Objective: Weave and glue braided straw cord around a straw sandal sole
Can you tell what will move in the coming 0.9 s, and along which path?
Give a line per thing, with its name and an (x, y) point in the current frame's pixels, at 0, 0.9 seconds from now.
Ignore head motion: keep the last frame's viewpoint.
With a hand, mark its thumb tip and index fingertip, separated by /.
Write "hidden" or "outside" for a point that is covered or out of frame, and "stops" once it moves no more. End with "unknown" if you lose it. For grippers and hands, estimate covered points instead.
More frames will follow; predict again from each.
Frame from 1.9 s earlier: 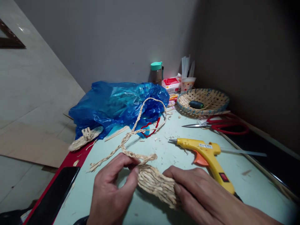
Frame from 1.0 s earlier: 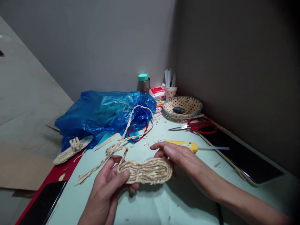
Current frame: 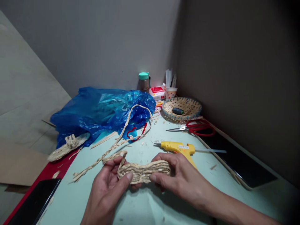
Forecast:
woven straw sandal sole: (144, 172) (122, 175)
braided straw cord: (127, 122) (115, 122)
yellow hot glue gun: (183, 150) (182, 159)
left hand: (136, 167)/(124, 157) (101, 171)/(101, 160)
right hand: (151, 178)/(151, 177) (180, 141)/(192, 159)

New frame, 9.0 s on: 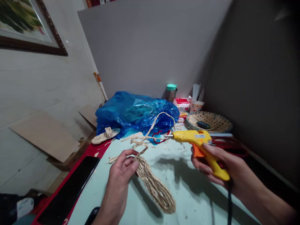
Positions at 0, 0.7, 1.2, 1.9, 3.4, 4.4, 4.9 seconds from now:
woven straw sandal sole: (155, 185) (172, 191) (176, 161) (188, 156) (182, 166) (185, 165) (180, 163)
braided straw cord: (152, 127) (165, 130) (184, 118) (186, 118) (175, 128) (198, 128) (195, 129)
yellow hot glue gun: (199, 142) (216, 165) (221, 158) stops
left hand: (142, 158)/(138, 154) (163, 154)/(161, 149) (181, 137)/(177, 130) (190, 130)/(186, 128) (174, 141)/(167, 137) (175, 141)/(168, 137) (170, 141)/(164, 138)
right hand: (199, 145)/(195, 164) (211, 160)/(236, 174) (184, 129)/(183, 131) (201, 134)/(199, 138) (191, 151)/(191, 152) (185, 149)/(185, 154) (182, 149)/(178, 150)

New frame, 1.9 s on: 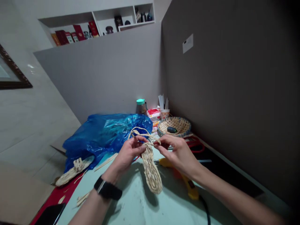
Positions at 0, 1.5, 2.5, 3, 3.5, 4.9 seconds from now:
woven straw sandal sole: (151, 169) (145, 183) (145, 181) (144, 180) (144, 167) (143, 174)
braided straw cord: (143, 133) (136, 144) (155, 138) (155, 139) (144, 136) (134, 140)
left hand: (148, 143)/(147, 141) (136, 157)/(132, 154) (137, 157)/(133, 155) (135, 158)/(132, 156) (137, 156)/(133, 156) (137, 160)/(138, 162)
right hand: (155, 144)/(155, 148) (149, 163)/(147, 165) (144, 164)/(145, 169) (143, 164)/(141, 166) (144, 169)/(144, 163) (149, 177)/(141, 167)

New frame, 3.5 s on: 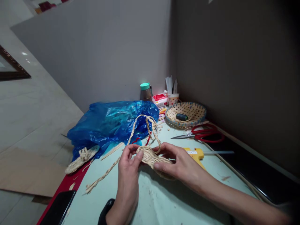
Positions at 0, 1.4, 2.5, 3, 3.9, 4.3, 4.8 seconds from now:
woven straw sandal sole: (154, 161) (153, 170) (156, 176) (169, 184) (159, 174) (167, 182) (174, 186)
braided straw cord: (152, 125) (141, 131) (141, 137) (173, 127) (165, 126) (164, 131) (161, 136)
left hand: (144, 148)/(139, 148) (145, 154)/(146, 155) (152, 167)/(153, 170) (158, 176)/(161, 178) (149, 165)/(149, 166) (154, 172)/(155, 167) (157, 177)/(160, 173)
right hand: (154, 164)/(153, 155) (160, 174)/(150, 162) (153, 164)/(151, 151) (177, 126)/(173, 126) (172, 131)/(170, 140) (160, 159)/(163, 165) (161, 158)/(165, 164)

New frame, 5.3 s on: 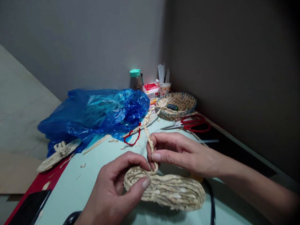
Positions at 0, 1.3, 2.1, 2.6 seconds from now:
woven straw sandal sole: (165, 189) (137, 168) (138, 206) (146, 213)
braided straw cord: (147, 129) (134, 125) (123, 155) (109, 164)
yellow hot glue gun: (197, 178) (189, 161) (173, 198) (173, 198)
left hand: (146, 177)/(150, 172) (120, 165)/(119, 162) (121, 194)/(123, 196) (127, 207)/(130, 210)
right hand: (148, 160)/(154, 163) (183, 158)/(195, 164) (119, 156)/(119, 141) (99, 185)/(104, 164)

